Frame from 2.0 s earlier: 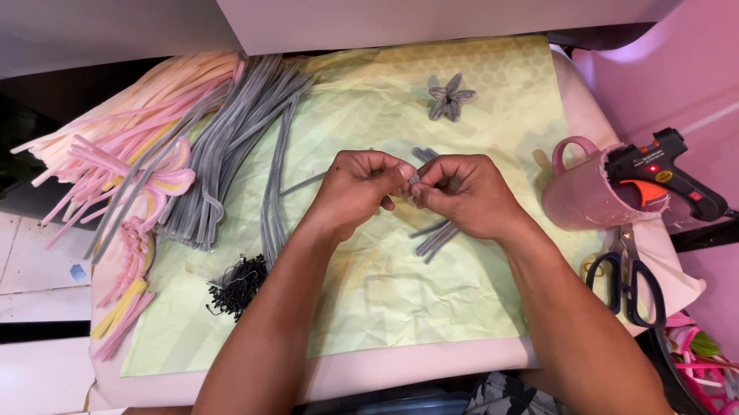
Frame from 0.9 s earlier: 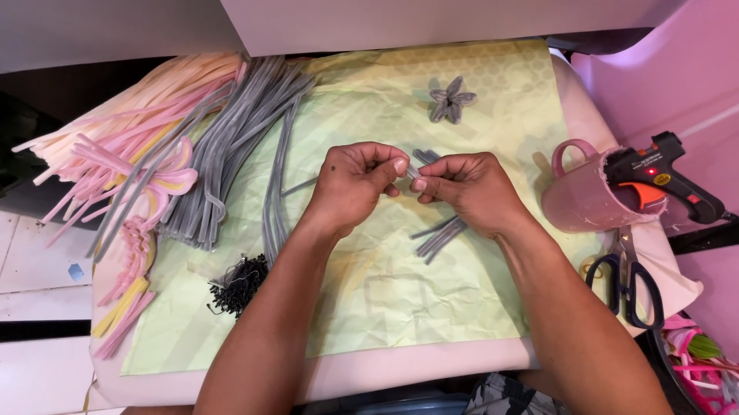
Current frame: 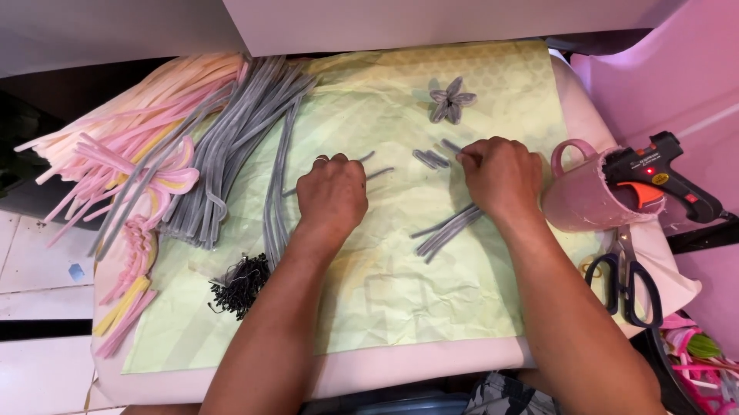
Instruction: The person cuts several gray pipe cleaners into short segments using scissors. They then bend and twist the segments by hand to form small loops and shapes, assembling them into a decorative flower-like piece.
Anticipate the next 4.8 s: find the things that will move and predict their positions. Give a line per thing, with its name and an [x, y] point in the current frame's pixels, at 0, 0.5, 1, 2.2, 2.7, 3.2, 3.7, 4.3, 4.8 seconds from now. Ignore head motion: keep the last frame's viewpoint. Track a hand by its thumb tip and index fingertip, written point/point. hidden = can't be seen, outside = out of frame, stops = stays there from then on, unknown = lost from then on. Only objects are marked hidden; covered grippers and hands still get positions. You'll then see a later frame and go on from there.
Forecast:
gray pipe cleaner segment: [360, 159] [406, 159] [416, 154] [423, 191] [422, 193] [427, 190] [425, 166] [404, 151] [398, 151]
left hand: [356, 189]/[351, 188] [390, 168]/[390, 169] [398, 163]/[397, 166] [412, 161]/[411, 159] [411, 164]/[411, 160] [416, 165]/[416, 164] [408, 156]/[409, 150] [375, 135]/[374, 142] [369, 137]/[369, 141]
right hand: [463, 162]/[463, 157] [428, 152]/[423, 143] [443, 140]/[436, 142] [424, 168]/[420, 166] [419, 175]/[418, 175] [423, 170]/[421, 169] [427, 167]/[432, 164] [418, 163]/[423, 141] [419, 164]/[417, 149]

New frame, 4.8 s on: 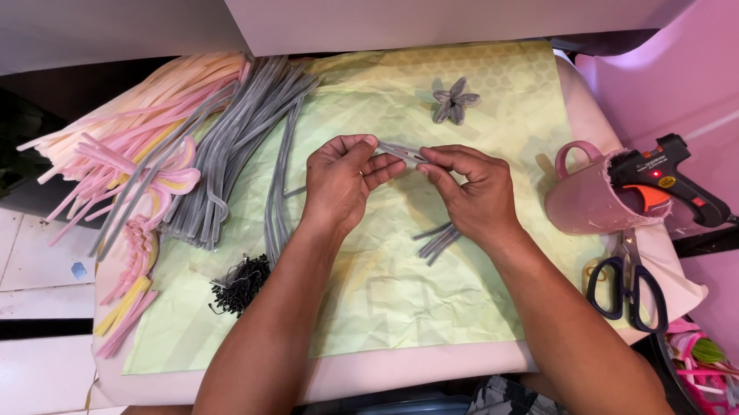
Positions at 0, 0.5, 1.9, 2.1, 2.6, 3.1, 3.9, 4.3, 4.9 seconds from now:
gray pipe cleaner segment: [401, 152] [400, 163] [422, 182] [424, 186] [421, 163] [418, 168] [437, 138] [463, 143] hidden
gray pipe cleaner segment: [297, 191] [297, 191] [297, 191] [297, 191] [297, 191] [297, 191] [297, 191] [368, 173] [422, 160]
left hand: [371, 138]/[371, 142] [374, 142]/[373, 147] [411, 176]/[419, 177] [421, 182]/[424, 178] [407, 151]/[411, 152] [408, 159]/[413, 160] [391, 154]/[388, 146] [353, 185]/[345, 181] [406, 169]/[404, 168]
right hand: [422, 165]/[420, 150] [416, 182]/[412, 164] [422, 196]/[429, 197] [421, 196]/[428, 197] [436, 163]/[431, 149] [424, 179]/[418, 166] [443, 155]/[443, 150] [479, 154]/[476, 150] [426, 167]/[423, 154]

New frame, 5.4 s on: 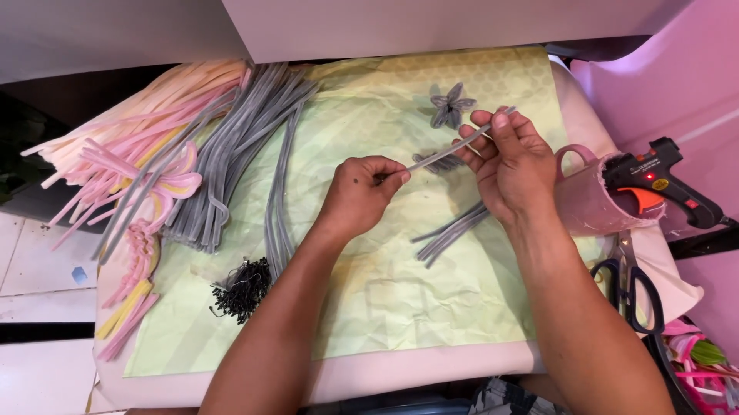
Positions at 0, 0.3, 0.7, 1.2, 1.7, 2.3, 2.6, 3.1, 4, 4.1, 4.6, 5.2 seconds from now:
gray pipe cleaner segment: [455, 146] [427, 179] [425, 195] [427, 205] [426, 204] [444, 202] [427, 174] [397, 157] [398, 164] [398, 164] [401, 171] [419, 187]
left hand: [399, 178]/[405, 174] [400, 162]/[402, 158] [412, 167]/[411, 159] [412, 168]/[414, 164] [412, 167]/[414, 162] [423, 171]/[426, 164] [408, 154]/[412, 154] [366, 143]/[372, 145] [369, 146]/[374, 151] [368, 146]/[374, 150] [386, 152]/[389, 157] [412, 177]/[415, 181]
right hand: [498, 118]/[496, 111] [447, 146]/[449, 138] [419, 172]/[421, 162] [420, 180]/[421, 174] [417, 180]/[421, 175] [425, 177]/[430, 174] [424, 174]/[433, 173] [411, 174]/[411, 155] [416, 179]/[421, 185] [417, 179]/[419, 182] [405, 194]/[399, 185] [414, 205]/[420, 203]

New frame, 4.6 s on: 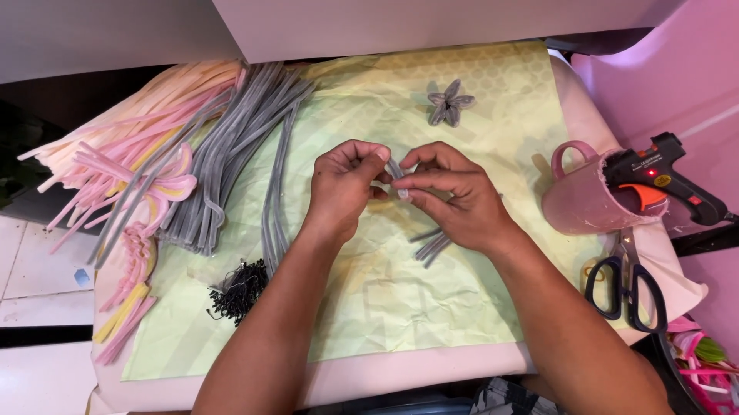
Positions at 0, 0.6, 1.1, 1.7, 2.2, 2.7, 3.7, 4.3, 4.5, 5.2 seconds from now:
gray pipe cleaner segment: [396, 172] [414, 187] [412, 192] [414, 174] [413, 175] [414, 176] [460, 137] hidden hidden hidden
gray pipe cleaner segment: hidden hidden hidden hidden hidden hidden [451, 226] [417, 188] [411, 162] [436, 171]
left hand: [384, 151]/[386, 157] [409, 176]/[413, 180] [414, 184]/[417, 184] [409, 161]/[412, 160] [406, 163]/[410, 163] [407, 166]/[412, 166] [444, 227]/[435, 216] [408, 191]/[407, 195] [374, 169]/[374, 171] [387, 176]/[390, 173]
right hand: [403, 194]/[396, 185] [412, 205]/[418, 203] [414, 202]/[421, 206] [421, 176]/[415, 166] [415, 187]/[407, 173] [419, 187]/[412, 179] [471, 150]/[468, 148] [430, 195]/[416, 193] [453, 168]/[444, 162] [493, 122]/[484, 122]

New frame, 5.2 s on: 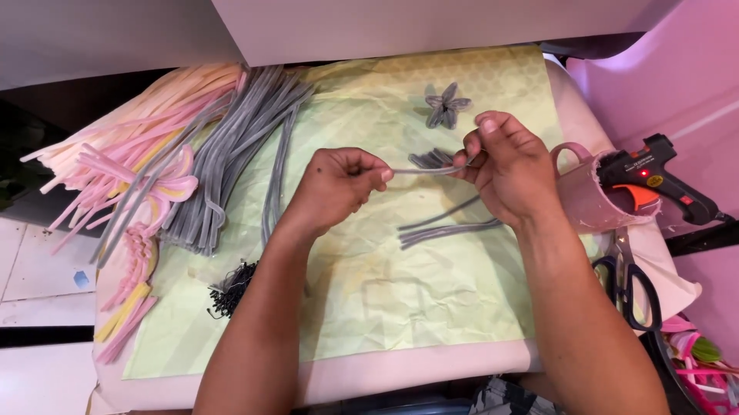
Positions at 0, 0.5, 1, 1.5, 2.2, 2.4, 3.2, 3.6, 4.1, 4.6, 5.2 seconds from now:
gray pipe cleaner segment: [432, 171] [422, 197] [417, 200] [418, 211] [407, 160] [390, 148] [393, 155] [393, 158] [415, 154] [417, 155] [418, 159]
left hand: [385, 177]/[387, 173] [404, 172]/[402, 168] [403, 165]/[403, 162] [410, 171]/[412, 169] [382, 143]/[385, 142] [352, 129]/[358, 129] [361, 139]/[366, 145] [364, 141]/[369, 147] [405, 169]/[405, 154] [405, 182]/[409, 180] [405, 178]/[407, 174]
right hand: [488, 123]/[479, 123] [420, 175]/[427, 147] [417, 175]/[418, 165] [416, 183]/[417, 176] [423, 175]/[433, 171] [432, 170]/[444, 166] [415, 167]/[413, 159] [418, 169]/[417, 168] [409, 177]/[409, 170] [413, 175]/[417, 172] [417, 174]/[422, 172]

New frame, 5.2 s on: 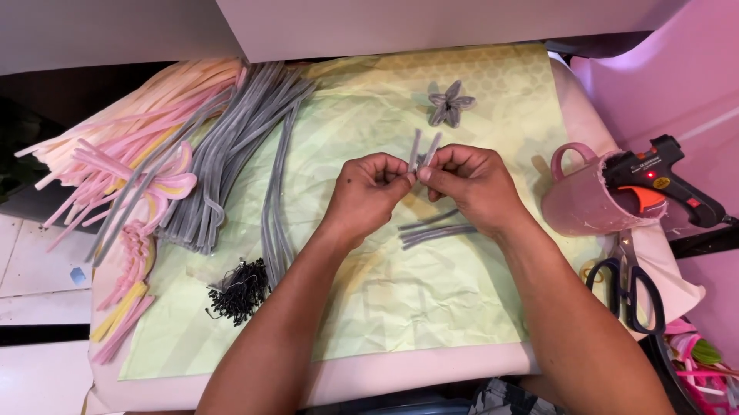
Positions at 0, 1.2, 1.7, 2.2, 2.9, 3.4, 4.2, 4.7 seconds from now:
gray pipe cleaner segment: [421, 158] [423, 168] [422, 166] [428, 173] [425, 170] [424, 169] [433, 184] [423, 180]
left hand: [408, 177]/[410, 173] [411, 184]/[416, 180] [419, 186]/[419, 183] [426, 191]/[426, 188] [425, 189]/[426, 184] [423, 190]/[422, 186] [424, 197]/[429, 192] [411, 196]/[415, 192]
right hand: [420, 173]/[426, 171] [429, 181]/[421, 161] [426, 174]/[421, 159] [426, 172]/[422, 156] [429, 176]/[425, 145] [427, 182]/[416, 145] [427, 175]/[417, 140] [438, 194]/[418, 168]

